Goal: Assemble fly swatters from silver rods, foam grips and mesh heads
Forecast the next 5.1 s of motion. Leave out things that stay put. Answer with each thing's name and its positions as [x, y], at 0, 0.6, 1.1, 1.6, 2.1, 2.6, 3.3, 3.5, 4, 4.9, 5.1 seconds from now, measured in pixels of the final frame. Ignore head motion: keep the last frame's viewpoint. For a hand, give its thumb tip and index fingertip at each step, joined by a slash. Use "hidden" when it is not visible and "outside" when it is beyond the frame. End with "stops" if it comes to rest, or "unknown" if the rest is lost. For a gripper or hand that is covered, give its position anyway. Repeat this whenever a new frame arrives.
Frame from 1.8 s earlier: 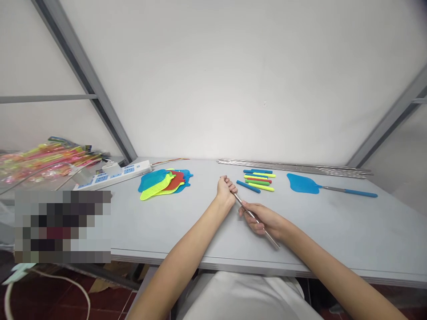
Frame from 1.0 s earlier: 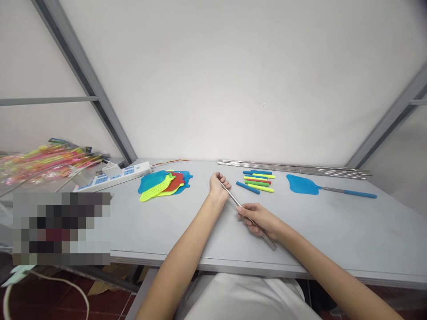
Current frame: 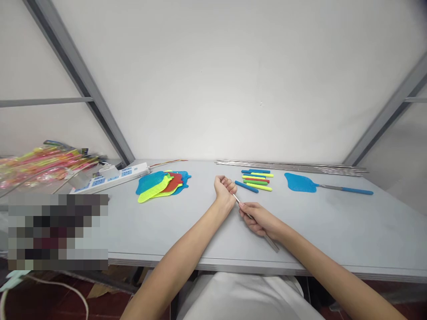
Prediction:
left hand: [226, 176]/[222, 184] [227, 178]/[224, 186] [228, 179]/[225, 187] [229, 178]/[225, 185] [228, 178]/[226, 184] [222, 175]/[226, 181] [230, 173]/[225, 182] [231, 175]/[226, 184] [238, 179]/[231, 188] [234, 176]/[229, 183] [231, 175]/[226, 181]

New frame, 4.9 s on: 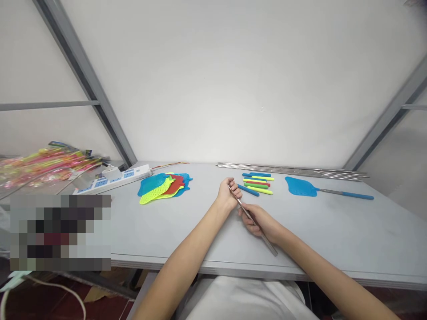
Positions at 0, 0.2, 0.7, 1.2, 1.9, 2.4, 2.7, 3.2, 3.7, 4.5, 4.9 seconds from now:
silver metal rod: [252, 220] [251, 219] [250, 218] [253, 219] [254, 220] [253, 218] [252, 218] [249, 216] [246, 214] [247, 215] [248, 217]
left hand: [236, 179]/[230, 186] [233, 178]/[227, 184] [230, 178]/[224, 186] [233, 181]/[228, 190] [235, 182]/[230, 190] [237, 181]/[232, 187] [236, 180]/[232, 184] [228, 176]/[225, 181] [220, 173]/[219, 176] [221, 176]/[220, 180] [222, 177]/[221, 182]

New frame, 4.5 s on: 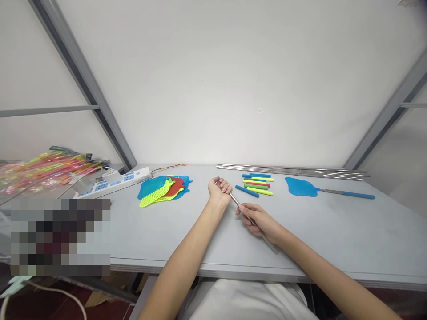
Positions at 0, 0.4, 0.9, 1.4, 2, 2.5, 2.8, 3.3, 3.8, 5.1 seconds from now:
silver metal rod: [247, 217] [248, 219] [250, 220] [252, 221] [252, 221] [252, 221] [252, 220] [250, 218] [251, 219] [262, 204]
left hand: [220, 178]/[219, 182] [222, 179]/[220, 184] [225, 182]/[222, 187] [227, 183]/[225, 189] [229, 183]/[227, 189] [229, 182]/[227, 187] [228, 182]/[227, 187] [224, 181]/[223, 186] [223, 180]/[224, 184] [252, 198]/[252, 202]
right hand: [243, 207]/[238, 214] [242, 209]/[238, 216] [243, 209]/[239, 217] [244, 209]/[241, 217] [244, 208]/[241, 216] [244, 207]/[239, 215] [243, 206]/[239, 215] [244, 204]/[239, 213] [244, 204]/[239, 213] [260, 198]/[259, 208]

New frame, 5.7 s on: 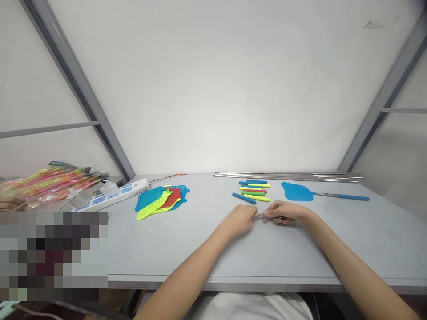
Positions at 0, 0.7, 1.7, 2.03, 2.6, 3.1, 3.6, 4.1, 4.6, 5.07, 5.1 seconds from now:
left hand: [258, 215]/[254, 222] [261, 218]/[255, 225] [261, 215]/[258, 223] [262, 216]/[256, 222] [262, 215]/[257, 221] [262, 215]/[256, 222] [261, 215]/[256, 221] [260, 216]/[256, 221] [259, 220]/[255, 226] [262, 220]/[261, 229] [262, 220]/[261, 229]

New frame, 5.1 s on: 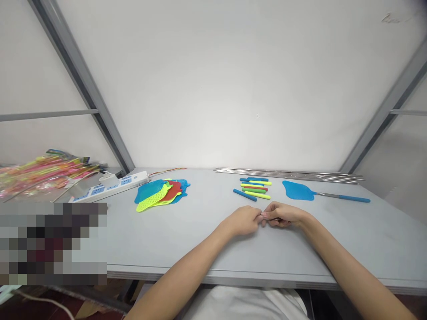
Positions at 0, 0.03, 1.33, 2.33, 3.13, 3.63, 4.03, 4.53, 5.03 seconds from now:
silver metal rod: [266, 218] [266, 218] [267, 216] [268, 215] [270, 214] [276, 213] [277, 210] [277, 207] [276, 203]
left hand: [262, 218]/[260, 226] [262, 218]/[261, 226] [262, 212]/[255, 222] [256, 210]/[252, 220] [256, 207]/[253, 216] [255, 203]/[253, 211] [254, 199]/[253, 208] [243, 196]/[245, 188] [244, 200]/[245, 194]
right hand: [263, 215]/[265, 226] [263, 215]/[265, 226] [269, 212]/[271, 225] [262, 210]/[261, 221] [263, 207]/[260, 218] [266, 204]/[265, 215] [270, 203]/[271, 212] [271, 200]/[268, 206] [271, 198]/[269, 202]

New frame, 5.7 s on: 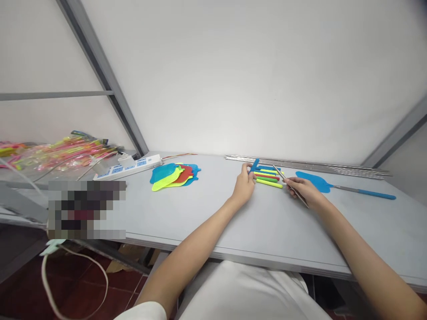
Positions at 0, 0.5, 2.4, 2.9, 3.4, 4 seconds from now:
silver metal rod: [290, 186] [276, 195] [280, 195] [280, 194] [281, 194] [277, 195]
blue foam grip: [254, 167] [247, 176] [258, 187] stops
blue mesh swatter head: [163, 172] [163, 172] [161, 170] [170, 172] [183, 160] [229, 186]
left hand: [252, 173]/[255, 167] [251, 178]/[249, 171] [182, 171]/[175, 166] [181, 173]/[179, 170] [186, 156]/[186, 154] [237, 188]/[239, 186]
right hand: [285, 180]/[285, 183] [271, 190]/[269, 193] [274, 187]/[271, 190] stops

